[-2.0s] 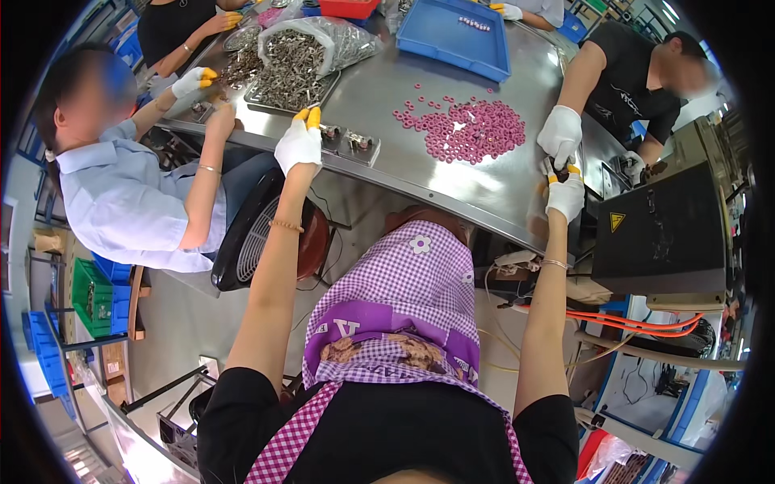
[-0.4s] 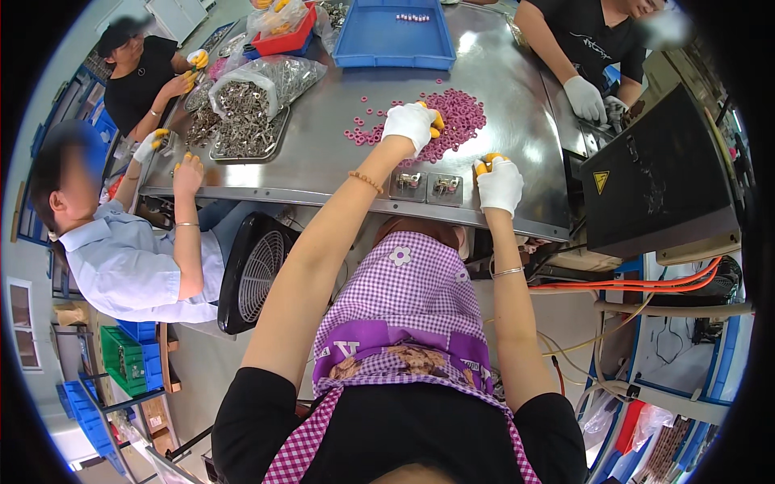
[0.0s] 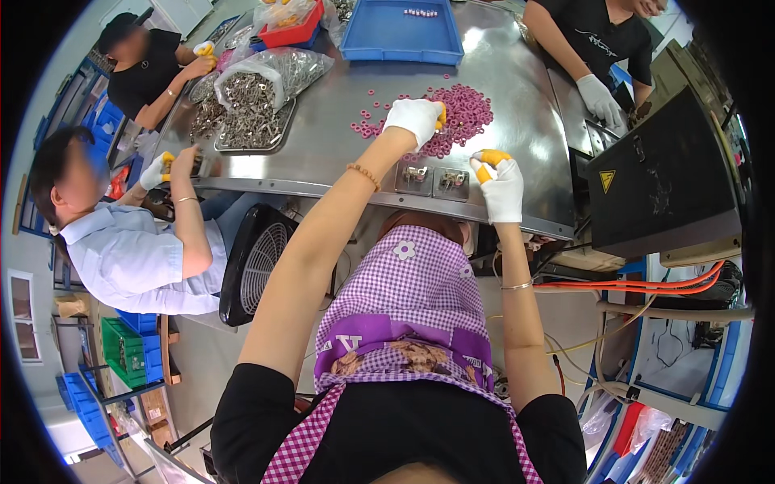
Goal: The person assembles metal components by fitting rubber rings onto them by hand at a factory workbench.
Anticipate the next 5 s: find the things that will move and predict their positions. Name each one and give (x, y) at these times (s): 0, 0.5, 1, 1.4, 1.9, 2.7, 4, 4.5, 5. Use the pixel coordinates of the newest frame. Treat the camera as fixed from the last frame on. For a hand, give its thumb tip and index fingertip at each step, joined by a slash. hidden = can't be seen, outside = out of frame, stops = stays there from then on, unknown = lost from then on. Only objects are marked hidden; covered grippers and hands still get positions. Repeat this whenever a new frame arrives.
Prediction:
square metal fixture block: (452, 184) (450, 184) (449, 183) (449, 183) (463, 183) (530, 142) (543, 133) hidden hidden
square metal fixture block: (415, 179) (415, 179) (415, 179) (415, 179) (416, 179) (416, 178) (450, 184) stops
left hand: (432, 123)/(434, 123) (431, 125)/(430, 121) (430, 132)/(441, 119) (430, 130)/(437, 121) (438, 170)/(437, 164) (388, 173)/(383, 166) (422, 117)/(420, 109) (414, 135)/(412, 130) (436, 170)/(433, 164)
right hand: (477, 165)/(479, 158) (460, 186)/(457, 178) (458, 185)/(456, 176) (457, 186)/(456, 173) (458, 186)/(460, 169) (527, 154)/(541, 146) (528, 140)/(543, 138) (486, 144)/(491, 142) (464, 182)/(463, 170)

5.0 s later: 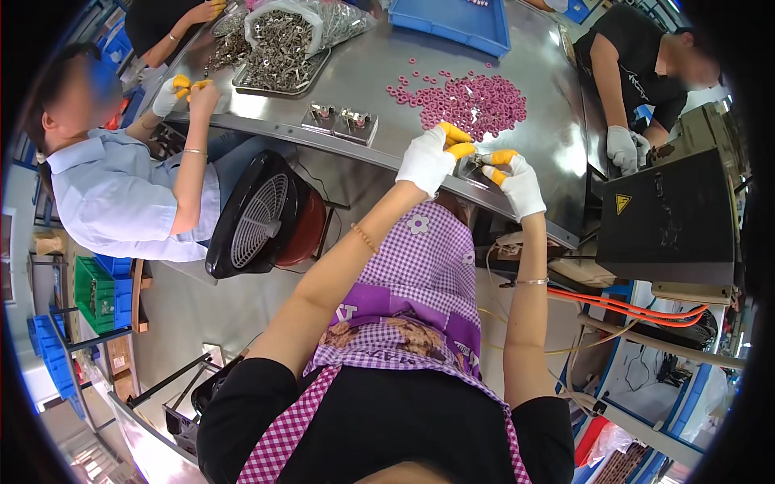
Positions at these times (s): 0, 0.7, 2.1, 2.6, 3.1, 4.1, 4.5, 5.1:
square metal fixture block: (477, 168) (482, 182) (560, 143) hidden hidden hidden hidden hidden
square metal fixture block: (355, 125) (355, 125) (355, 125) (355, 125) (355, 125) (498, 187) (557, 149) (564, 147)
square metal fixture block: (320, 117) (320, 117) (320, 117) (320, 117) (320, 117) (412, 144) (447, 158) (483, 172)
left hand: (467, 152)/(464, 145) (477, 159)/(465, 151) (457, 90)/(458, 86) (456, 92)/(457, 90) (462, 100)/(466, 91) (480, 158)/(475, 148) (422, 147)/(418, 131) (472, 121)/(465, 117)
right hand: (487, 170)/(489, 158) (477, 181)/(488, 159) (552, 147)/(567, 146) (527, 136)/(535, 136) (510, 154)/(514, 148) (492, 188)/(499, 168) (549, 159)/(563, 150) (555, 150)/(567, 151)

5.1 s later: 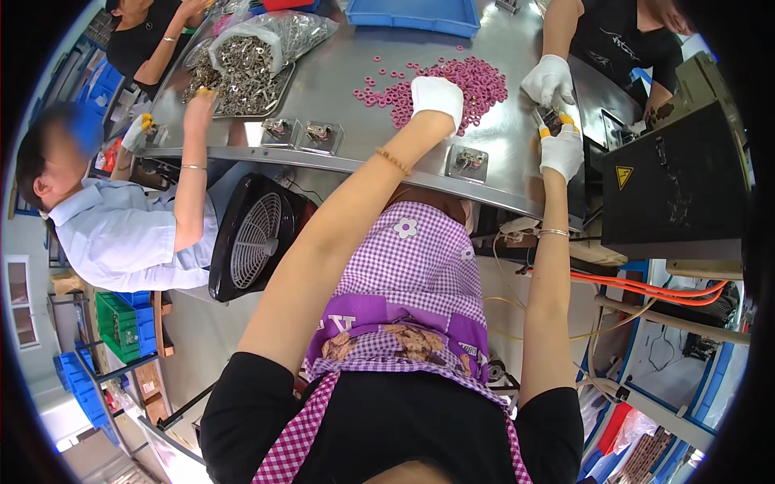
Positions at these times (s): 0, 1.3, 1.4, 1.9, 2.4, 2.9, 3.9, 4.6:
square metal fixture block: (467, 163) (467, 163) (467, 162) (470, 161) (482, 163) (479, 169) (552, 122) hidden
square metal fixture block: (320, 137) (320, 137) (320, 137) (320, 137) (320, 137) (320, 137) (342, 139) (463, 161)
square metal fixture block: (280, 132) (280, 132) (280, 132) (280, 132) (280, 132) (280, 132) (302, 135) (421, 152)
square metal fixture block: hidden hidden hidden hidden (245, 132) (245, 132) (274, 133) (378, 145)
left hand: (450, 110)/(443, 106) (412, 108)/(425, 95) (410, 109)/(422, 98) (450, 127)/(453, 117) (462, 151)/(453, 147) (461, 154)/(451, 149) (276, 103)/(260, 105) (370, 95)/(368, 90)
right hand: (547, 127)/(560, 125) (488, 153)/(491, 143) (487, 160)/(489, 150) (478, 164)/(480, 149) (478, 166)/(481, 149) (478, 167)/(482, 150) (548, 130)/(563, 125) (545, 120)/(557, 118)

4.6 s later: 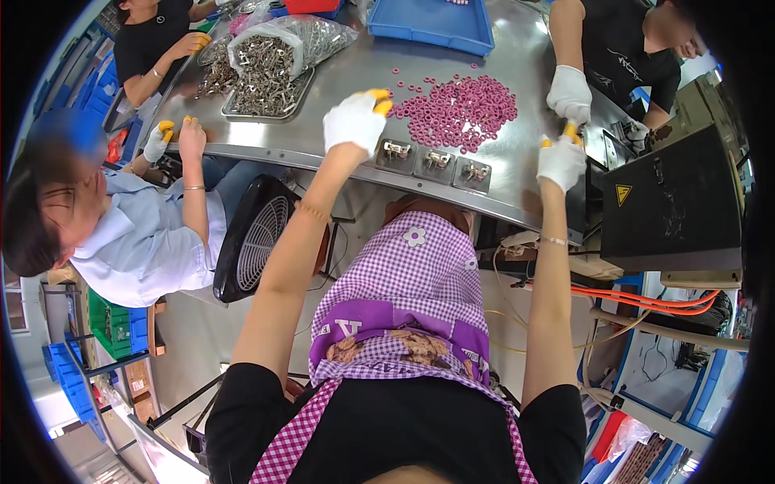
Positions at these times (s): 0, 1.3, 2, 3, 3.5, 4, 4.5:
square metal fixture block: (472, 175) (468, 174) (472, 183) (554, 136) (553, 137) hidden hidden
left hand: (388, 106)/(385, 102) (437, 92)/(435, 86) (459, 161)/(461, 157) (436, 125)/(438, 116) (469, 113)/(464, 109) (469, 114)/(462, 110) (464, 106)/(456, 102)
right hand: (549, 139)/(561, 137) (476, 179)/(475, 167) (473, 187)/(479, 167) (549, 140)/(562, 144) (545, 140)/(560, 140) (499, 131)/(500, 131) (501, 125)/(501, 127)

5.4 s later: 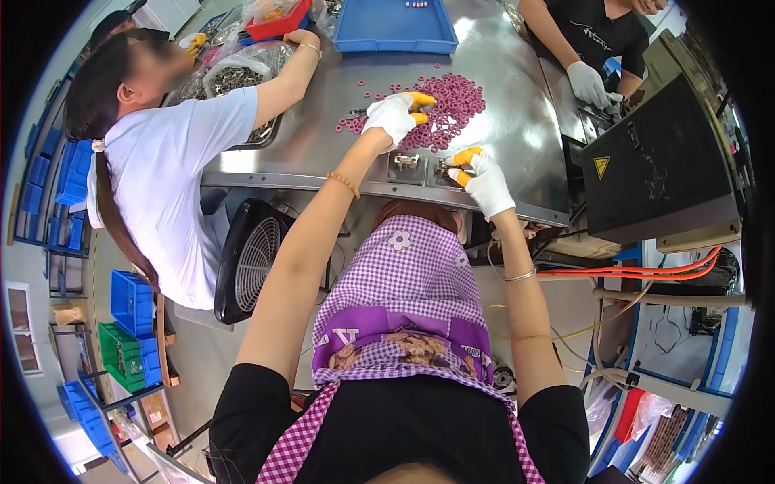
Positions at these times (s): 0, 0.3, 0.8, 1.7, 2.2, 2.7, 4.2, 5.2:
square metal fixture block: (444, 171) (446, 171) (455, 174) (527, 127) (527, 126) hidden hidden hidden
square metal fixture block: (407, 167) (407, 167) (407, 167) (407, 167) (407, 167) (407, 167) (416, 171) (535, 128)
left hand: (418, 119)/(423, 107) (422, 119)/(426, 110) (436, 164)/(425, 155) (355, 114)/(356, 114) (353, 111)/(353, 107) (356, 129)/(362, 113) (403, 159)/(398, 155) (358, 124)/(354, 120)
right hand: (452, 176)/(449, 166) (453, 176)/(450, 165) (454, 179)/(454, 163) (524, 134)/(537, 126) (522, 132)/(535, 124) (470, 145)/(467, 137) (418, 176)/(417, 157) (529, 141)/(541, 132)

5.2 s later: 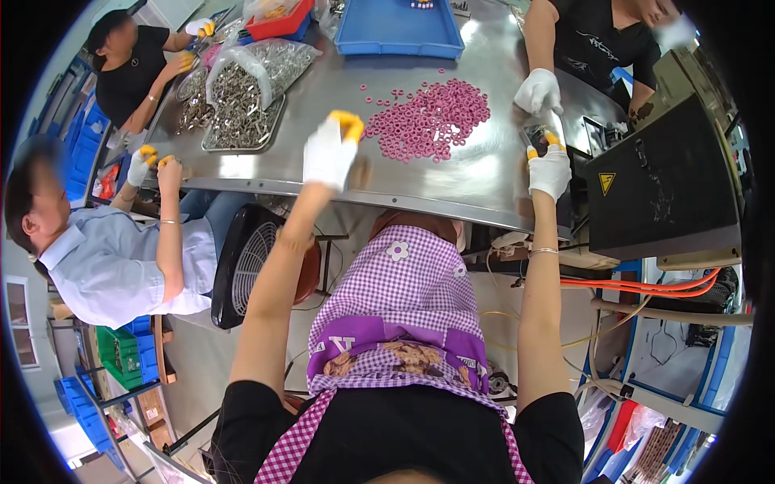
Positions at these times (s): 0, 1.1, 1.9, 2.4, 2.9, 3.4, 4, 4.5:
left hand: (356, 130)/(353, 126) (463, 252)/(473, 250) (462, 259)/(473, 254) (466, 257)/(477, 254) (473, 259)/(483, 256) stops
right hand: (532, 150)/(544, 141) (412, 98)/(425, 88) (387, 158)/(382, 130) (459, 132)/(469, 115) (470, 141)/(474, 134) (468, 133)/(473, 129) (470, 132)/(478, 128) (484, 156)/(487, 154)

